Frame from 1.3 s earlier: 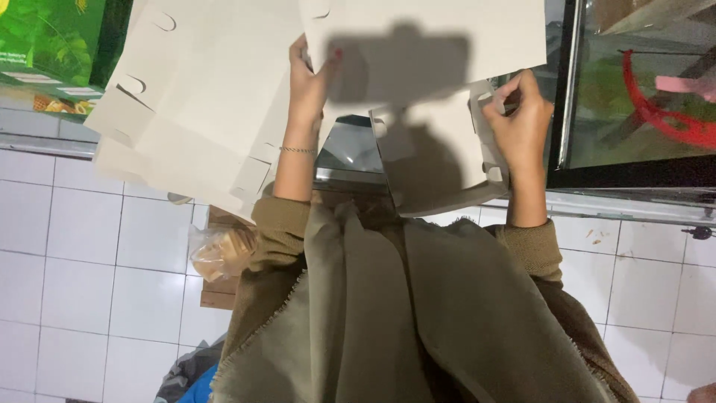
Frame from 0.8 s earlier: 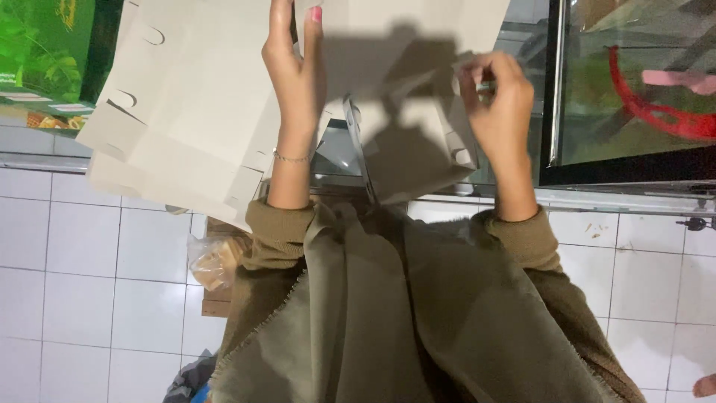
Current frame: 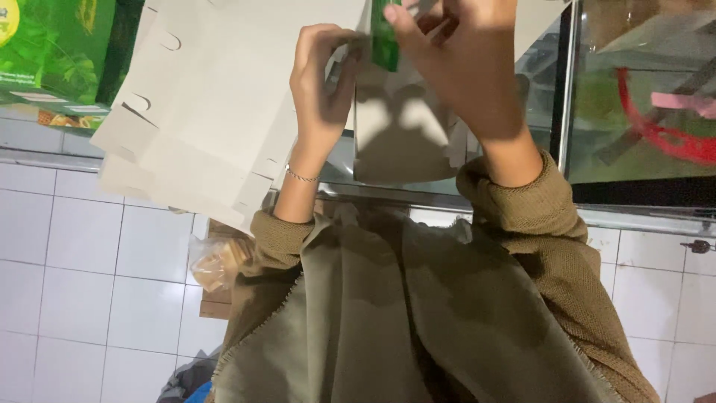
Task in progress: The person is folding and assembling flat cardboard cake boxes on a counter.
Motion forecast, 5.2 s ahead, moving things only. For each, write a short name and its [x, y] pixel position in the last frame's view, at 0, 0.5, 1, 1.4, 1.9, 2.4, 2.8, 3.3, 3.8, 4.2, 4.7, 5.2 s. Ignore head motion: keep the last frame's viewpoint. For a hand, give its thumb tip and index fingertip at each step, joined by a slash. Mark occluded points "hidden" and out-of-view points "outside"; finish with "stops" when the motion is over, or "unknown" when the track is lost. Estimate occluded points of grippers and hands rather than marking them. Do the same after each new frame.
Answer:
green cardboard cake box with white interior: [416, 95] [435, 50] [435, 53] [436, 58] [434, 64] [446, 72] [445, 78] [416, 77] [435, 84] [411, 84] stops
left hand: [349, 53]/[349, 34] [368, 66]/[357, 54] [378, 76]/[366, 66] [384, 86]/[369, 76] [385, 92]/[367, 82] [387, 98]/[375, 71] [386, 100]/[371, 69] [340, 67]/[328, 57] [366, 63]/[357, 51] [446, 141]/[435, 99] [419, 99]/[406, 87] [421, 102]/[408, 94]
right hand: [399, 12]/[414, 7] [397, 66]/[409, 51] [394, 79]/[410, 73] [398, 85]/[414, 81] [398, 95]/[411, 91] [409, 96]/[408, 87] [406, 86]/[402, 76] [452, 99]/[455, 82] [530, 111]/[552, 107] [468, 130]/[489, 118] [467, 113]/[485, 101] [449, 107]/[462, 107]

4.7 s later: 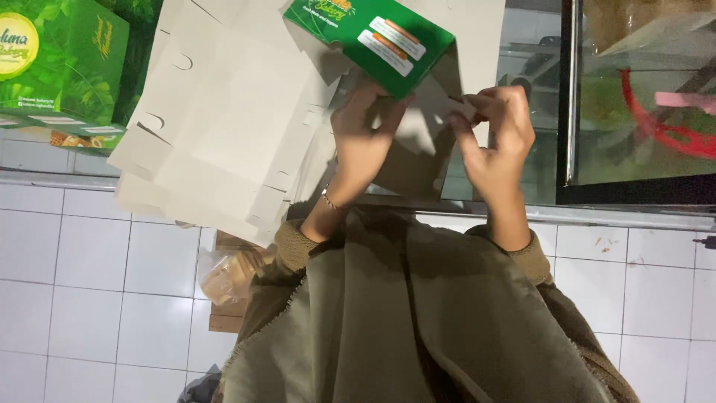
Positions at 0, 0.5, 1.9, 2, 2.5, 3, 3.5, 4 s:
green cardboard cake box with white interior: [401, 87] [400, 84] [388, 88] [389, 95] [389, 90] [405, 83] [426, 77] [421, 90]
left hand: [407, 103]/[394, 92] [409, 106]/[396, 99] [421, 123]/[415, 110] [423, 125]/[418, 110] [414, 117]/[412, 101] [425, 118]/[431, 98] [382, 101]/[351, 36] [338, 83]/[351, 46]
right hand: [455, 115]/[472, 102] [437, 109]/[450, 109] [450, 106]/[456, 96] [448, 107]/[456, 98] [436, 123]/[461, 104] [458, 86]/[512, 26] [517, 28]/outside [479, 90]/[472, 73]

